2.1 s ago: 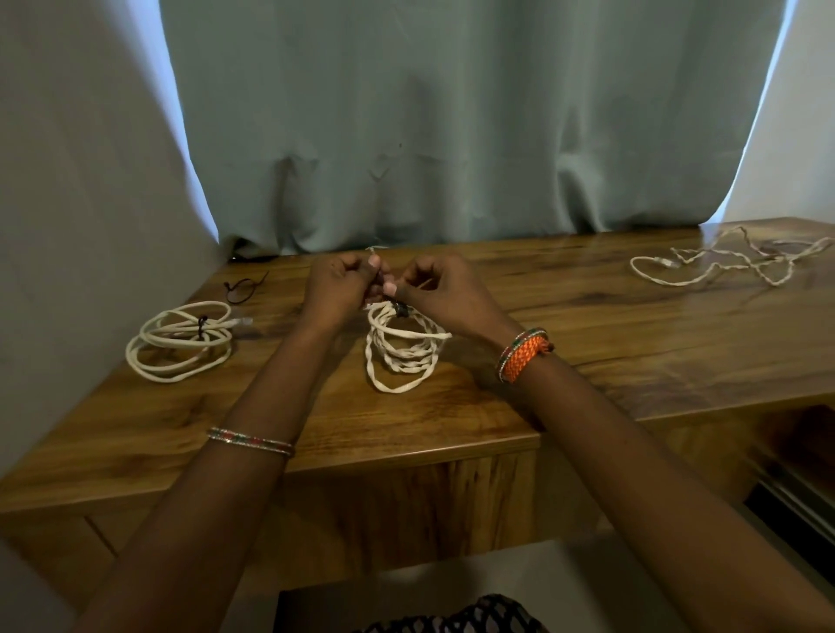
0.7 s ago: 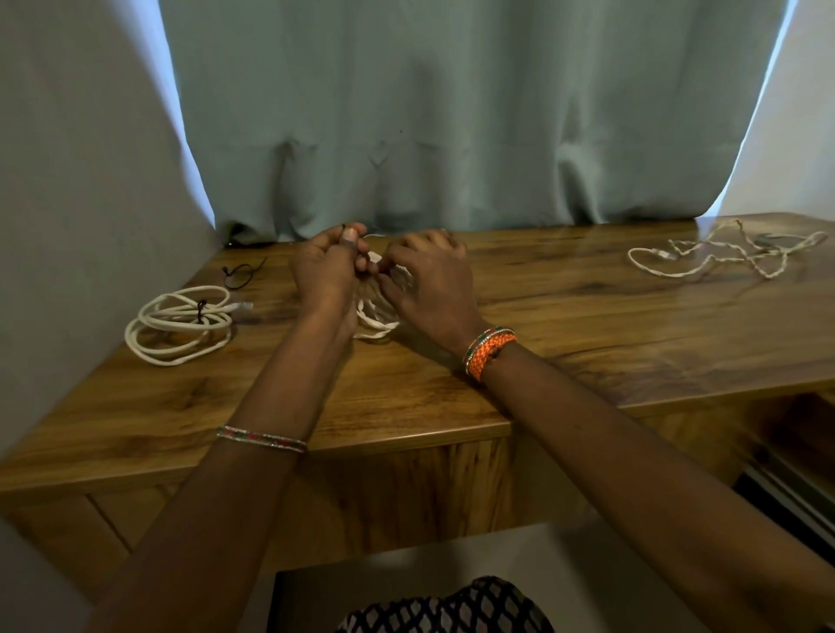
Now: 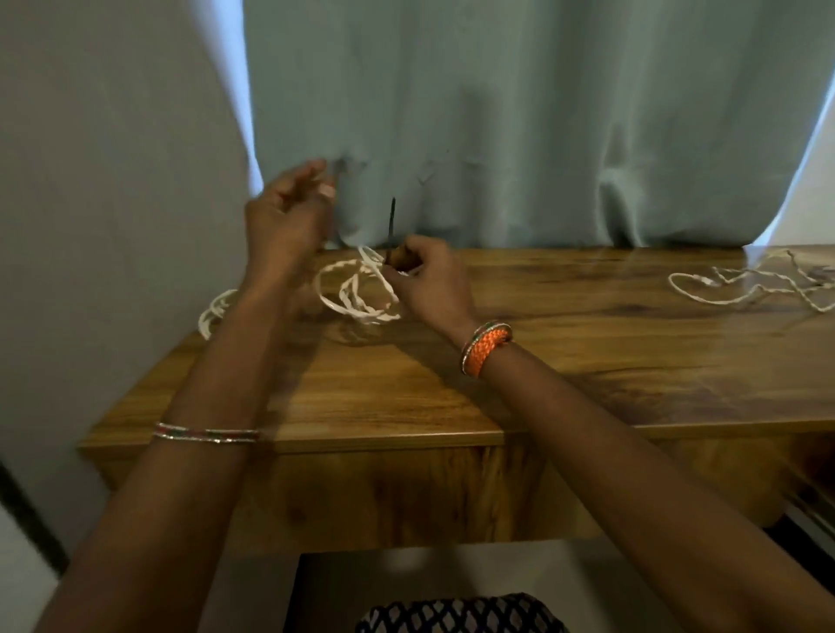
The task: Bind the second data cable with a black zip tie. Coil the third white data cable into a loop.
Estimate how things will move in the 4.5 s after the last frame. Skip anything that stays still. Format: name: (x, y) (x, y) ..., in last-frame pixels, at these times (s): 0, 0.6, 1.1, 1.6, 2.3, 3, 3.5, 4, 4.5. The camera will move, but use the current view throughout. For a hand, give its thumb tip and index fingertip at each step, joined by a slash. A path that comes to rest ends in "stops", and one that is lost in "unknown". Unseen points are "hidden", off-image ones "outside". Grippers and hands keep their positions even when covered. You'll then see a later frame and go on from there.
white data cable: (357, 287) (182, 351) (197, 352) stops
black zip tie: (390, 240) (217, 291) (228, 342) stops
twisted white data cable: (757, 283) (757, 283) (757, 283) (757, 283) (790, 273) (682, 274) (629, 231) (578, 278) (498, 272)
left hand: (335, 192)/(330, 166) (156, 268)/(184, 248) (143, 266)/(177, 237) (391, 257)/(416, 247) (548, 297)/(563, 287) (500, 274)/(503, 294) (397, 238)/(386, 243) (442, 264)/(455, 266) (457, 244)/(445, 259)
right hand: (381, 268)/(389, 270) (200, 320)/(211, 324) (231, 334)/(249, 331) (412, 299)/(409, 309) (672, 303)/(691, 290) (535, 268)/(539, 273) (525, 238)/(522, 235) (441, 259)/(454, 274) (487, 235)/(495, 249)

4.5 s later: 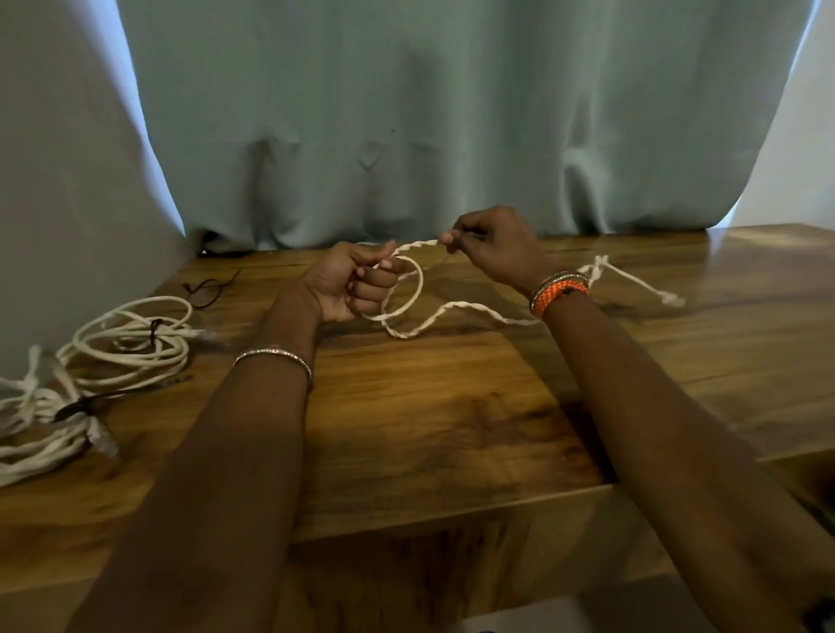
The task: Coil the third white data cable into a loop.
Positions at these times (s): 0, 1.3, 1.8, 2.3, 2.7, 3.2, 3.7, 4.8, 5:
twisted white data cable: (450, 303) (442, 315) (474, 282) (468, 266) (557, 276) (423, 211) (415, 296) (384, 208) (374, 294)
left hand: (402, 246)/(387, 266) (402, 233)/(397, 279) (302, 239)/(304, 256) (294, 263)/(296, 270) (389, 245)/(388, 257) (315, 219)/(306, 216) (308, 232)/(319, 229) (303, 213)/(314, 225) (345, 226)/(370, 248)
right hand: (439, 231)/(450, 248) (432, 266)/(426, 259) (493, 274)/(477, 281) (602, 264)/(629, 264) (407, 215)/(406, 191) (489, 239)/(493, 234) (428, 295)/(430, 293) (477, 241)/(476, 240) (401, 294)/(413, 308)

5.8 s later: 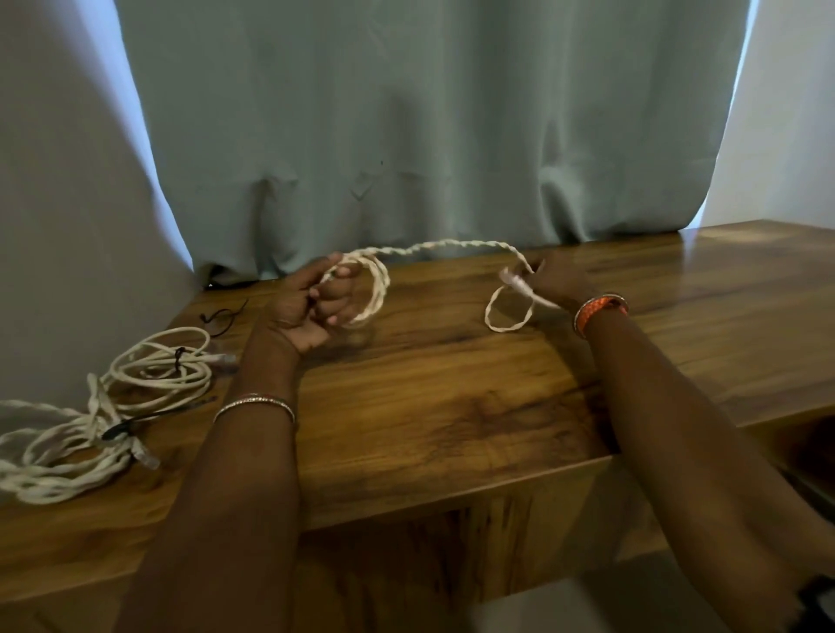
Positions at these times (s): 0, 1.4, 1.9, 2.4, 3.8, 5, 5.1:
twisted white data cable: (389, 266) (357, 252) (395, 284) (388, 272) (330, 268) (338, 290) (346, 276)
left hand: (351, 250)/(354, 269) (291, 250)/(286, 263) (398, 274)/(408, 289) (370, 244)/(379, 260) (297, 252)/(285, 254) (293, 264)/(302, 267) (350, 265)/(364, 272)
right hand: (504, 280)/(510, 277) (478, 244)/(479, 253) (416, 287)/(422, 305) (486, 267)/(488, 273) (440, 266)/(436, 278) (406, 298)/(405, 294) (394, 311)/(393, 314)

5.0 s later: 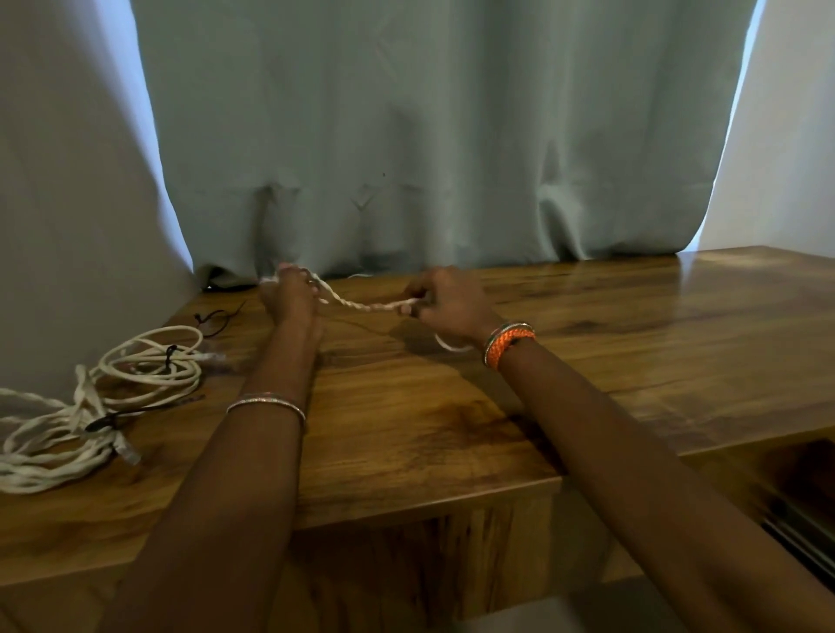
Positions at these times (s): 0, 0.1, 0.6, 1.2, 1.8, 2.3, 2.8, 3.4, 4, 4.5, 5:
twisted white data cable: (333, 295) (341, 281) (401, 320) (355, 282) (401, 299) (383, 320) (332, 291) (338, 280) (401, 301) (403, 296) (404, 293)
left hand: (290, 268)/(298, 271) (346, 272)/(359, 278) (411, 283)/(411, 305) (341, 257)/(336, 268) (402, 299)/(402, 314) (385, 294)/(378, 308) (324, 270)/(315, 273) (342, 256)/(351, 265) (391, 242)/(406, 276) (378, 228)/(401, 273) (375, 257)/(383, 278)
right hand: (400, 306)/(398, 301) (387, 318)/(386, 321) (434, 273)/(459, 288) (458, 251)/(446, 276) (476, 265)/(473, 289) (487, 277)/(478, 230) (438, 267)/(444, 286) (365, 356)/(371, 360) (406, 259)/(405, 263) (396, 259)/(386, 261) (403, 265)/(387, 264)

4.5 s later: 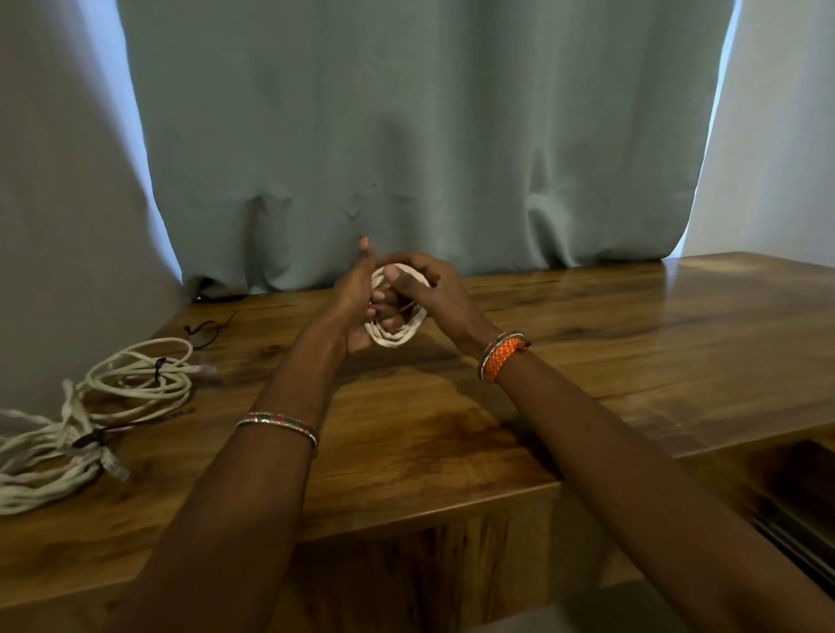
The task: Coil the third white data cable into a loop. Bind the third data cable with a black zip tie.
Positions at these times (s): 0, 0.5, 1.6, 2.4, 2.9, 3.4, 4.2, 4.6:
twisted white data cable: (395, 305) (397, 302) (175, 245) (132, 263) (184, 264) (320, 294) (334, 301) (355, 268)
black zip tie: (206, 332) (206, 332) (206, 332) (253, 320) (283, 313) (383, 285) (337, 312) (356, 341)
left hand: (370, 238)/(393, 282) (367, 267)/(375, 288) (130, 216)/(160, 235) (93, 232)/(111, 253) (150, 237)/(167, 255) (295, 272)/(299, 288) (313, 283)/(326, 296) (321, 240)/(343, 279)
right hand: (388, 269)/(378, 270) (395, 274)/(379, 273) (314, 292)/(310, 308) unknown

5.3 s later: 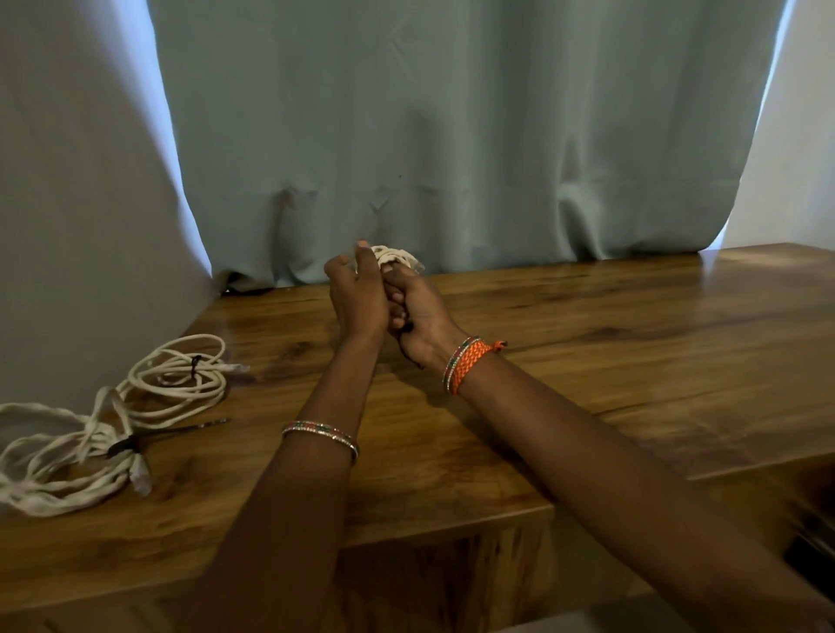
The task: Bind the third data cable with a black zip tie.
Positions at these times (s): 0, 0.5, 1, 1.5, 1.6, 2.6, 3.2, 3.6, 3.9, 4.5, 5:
twisted white data cable: (394, 262) (379, 264) (386, 255) (360, 297) (357, 307) (360, 326) (430, 336) (408, 302) (409, 307) (399, 305) (400, 309)
black zip tie: (403, 326) (409, 341) (414, 335) (372, 291) (378, 290) (428, 316) (448, 247) (373, 264) (384, 268) (380, 268) (379, 275)
left hand: (361, 242)/(361, 259) (346, 248)/(337, 222) (355, 242)/(355, 243) (331, 255)/(326, 262) (333, 263)/(328, 268) (349, 277)/(341, 284) (427, 283)/(426, 292) (376, 264)/(386, 265) (376, 259)/(383, 268) (369, 259)/(376, 269) (377, 263)/(378, 270)
right hand: (382, 271)/(385, 277) (372, 278)/(377, 281) (381, 270)/(391, 273) (381, 295)/(375, 306) (386, 286)/(380, 291) (444, 264)/(443, 269) (468, 187)/(472, 183) (412, 284)/(400, 290) (413, 280)/(397, 296) (390, 265)/(376, 277) (399, 278)/(392, 291)

